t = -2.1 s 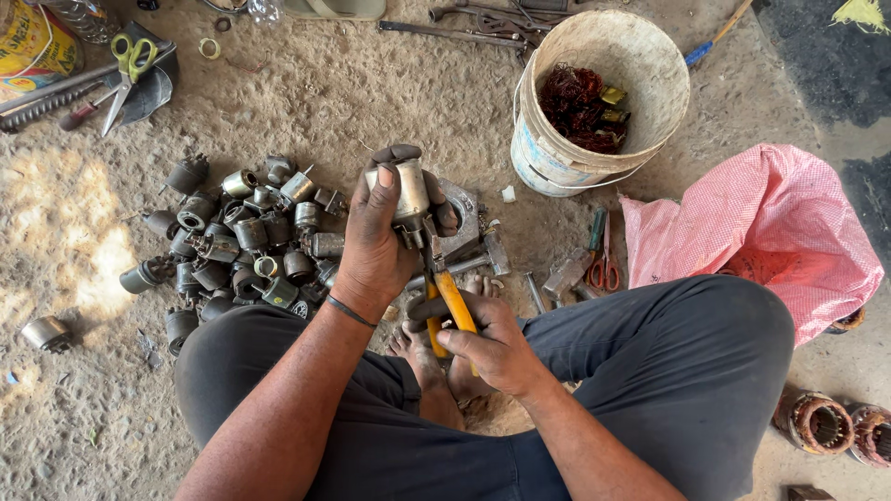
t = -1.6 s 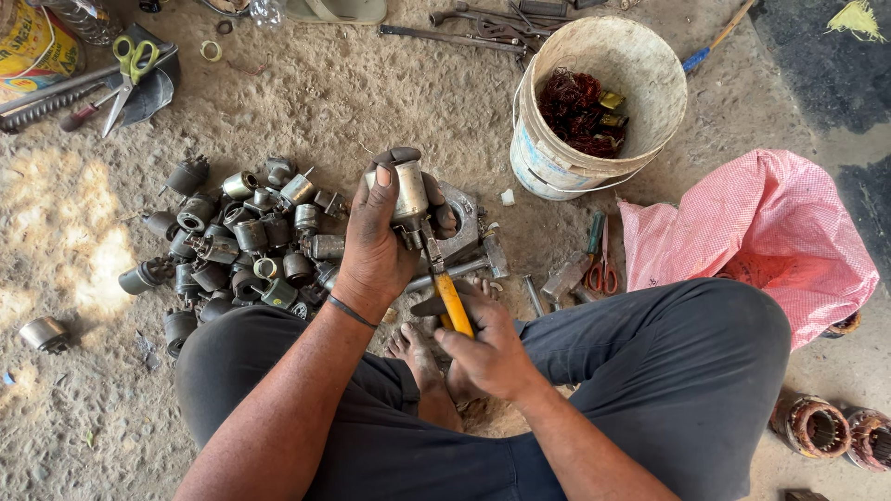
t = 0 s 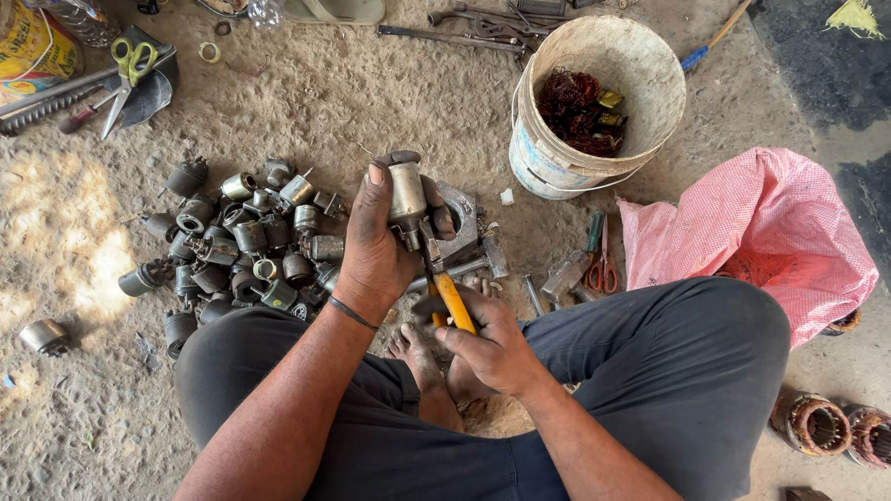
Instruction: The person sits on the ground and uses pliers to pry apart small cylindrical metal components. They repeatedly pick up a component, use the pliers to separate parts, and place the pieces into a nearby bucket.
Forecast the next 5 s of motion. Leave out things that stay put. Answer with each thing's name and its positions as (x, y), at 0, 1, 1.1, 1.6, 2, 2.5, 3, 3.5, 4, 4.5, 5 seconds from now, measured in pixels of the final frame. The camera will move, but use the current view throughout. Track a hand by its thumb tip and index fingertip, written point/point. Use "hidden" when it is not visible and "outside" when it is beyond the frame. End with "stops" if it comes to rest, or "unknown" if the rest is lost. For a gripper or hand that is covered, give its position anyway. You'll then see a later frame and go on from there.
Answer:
yellow-handled pliers: (444, 288) (442, 286) (444, 291) (448, 285) (448, 291) (490, 269) (535, 246) stops
silver cylindrical solenoid: (404, 193) (406, 193) (405, 192) (411, 192) (408, 193) (431, 210) (467, 235) (469, 233) (480, 244) (470, 237) (469, 237)
left hand: (369, 169)/(410, 161) (370, 169)/(411, 158) (376, 169)/(411, 157) (380, 170)/(417, 157) (382, 168)/(413, 159) (437, 189)/(440, 183) (491, 230)/(473, 203) (485, 229)/(467, 195) (500, 248)/(483, 209) (478, 226)/(467, 199) (476, 225)/(467, 199)
right hand: (443, 335)/(428, 315) (439, 337)/(414, 311) (433, 330)/(425, 307) (439, 336)/(423, 320) (441, 330)/(434, 307) (468, 280)/(469, 264) (484, 272)/(500, 258) (511, 256)/(501, 256) (510, 262)/(512, 256) stops

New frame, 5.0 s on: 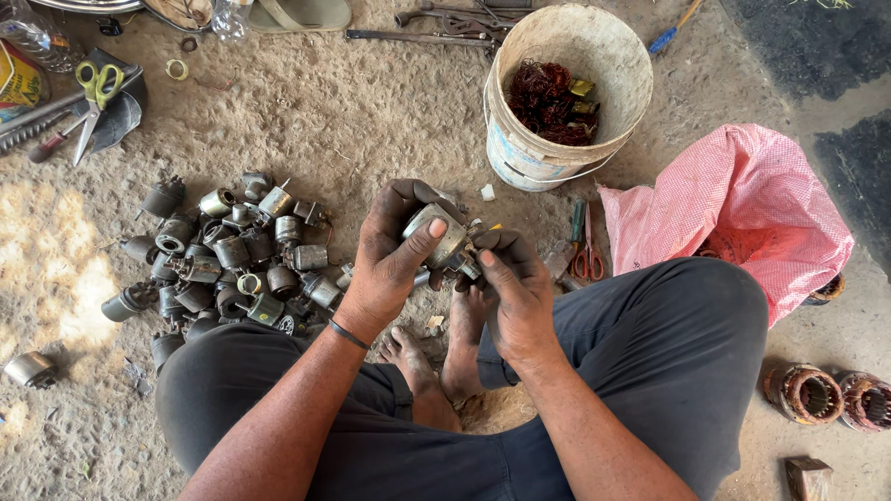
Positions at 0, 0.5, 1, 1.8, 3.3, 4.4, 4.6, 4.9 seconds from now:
silver cylindrical solenoid: (437, 235) (439, 235) (442, 237) (447, 241) (444, 254) stops
left hand: (441, 223)/(432, 197) (444, 223)/(434, 198) (448, 225)/(447, 199) (468, 256)/(446, 215) (474, 278)/(468, 232) (472, 272)/(457, 215) (470, 274)/(456, 216) (473, 279)/(461, 224)
right hand: (488, 256)/(482, 244) (482, 258)/(483, 244) (483, 262)/(488, 247) (494, 256)/(489, 247) (489, 267)/(481, 261) (484, 263)/(482, 254) (485, 269)/(486, 262) (480, 258)/(480, 252)

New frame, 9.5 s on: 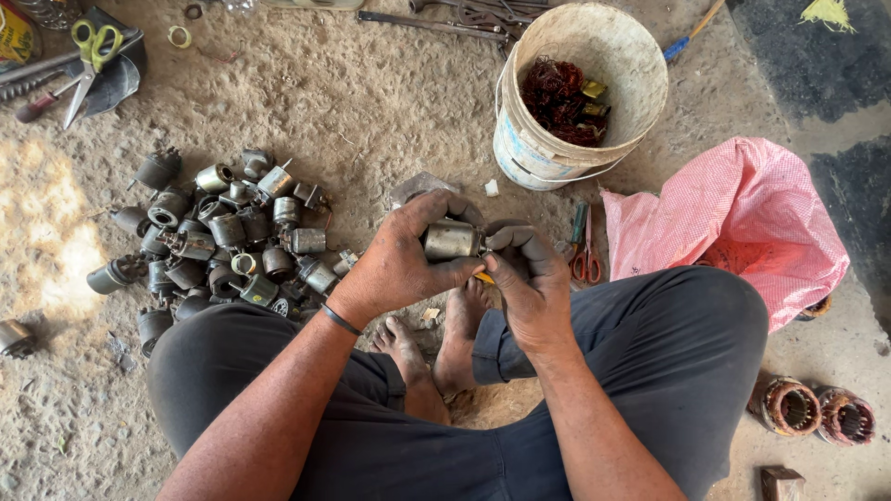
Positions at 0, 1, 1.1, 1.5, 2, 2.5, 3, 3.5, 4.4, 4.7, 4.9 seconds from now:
yellow-handled pliers: (483, 277) (483, 277) (483, 277) (483, 277) (483, 277) hidden hidden hidden (475, 252) (487, 248) (504, 188)
silver cylindrical solenoid: (454, 241) (466, 244) (464, 243) (463, 242) (443, 234) hidden hidden hidden (446, 151) (426, 141) (434, 128)
left hand: (481, 270)/(475, 217) (486, 267)/(483, 222) (484, 267)/(480, 221) (484, 271)/(482, 222) (465, 258)/(452, 219) (452, 128)/(437, 126) unknown
right hand: (489, 262)/(493, 249) (501, 253)/(498, 231) (513, 245)/(503, 228) (510, 251)/(494, 230) (516, 232)/(472, 236) (482, 248)/(458, 260) (348, 289)/(345, 282) (321, 340)/(317, 325) (470, 269)/(483, 258) (476, 236)/(493, 243) (510, 210)/(506, 199)

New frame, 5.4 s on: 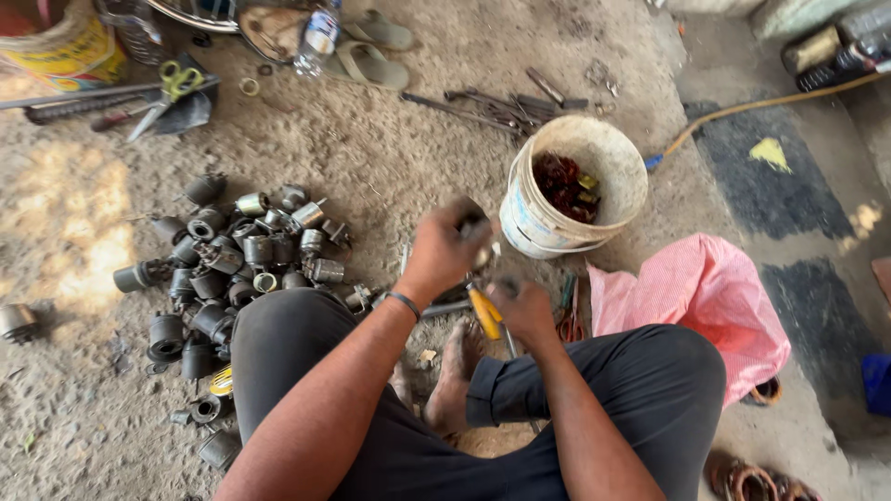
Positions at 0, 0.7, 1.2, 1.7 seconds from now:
yellow-handled pliers: (482, 303) (528, 300) (529, 311) (529, 311)
silver cylindrical solenoid: (473, 239) (485, 289) (494, 326) (494, 326)
left hand: (496, 226)/(482, 222) (282, 406)/(273, 401) unknown
right hand: (490, 286)/(497, 287) (486, 331)/(492, 310) outside outside/(372, 455)

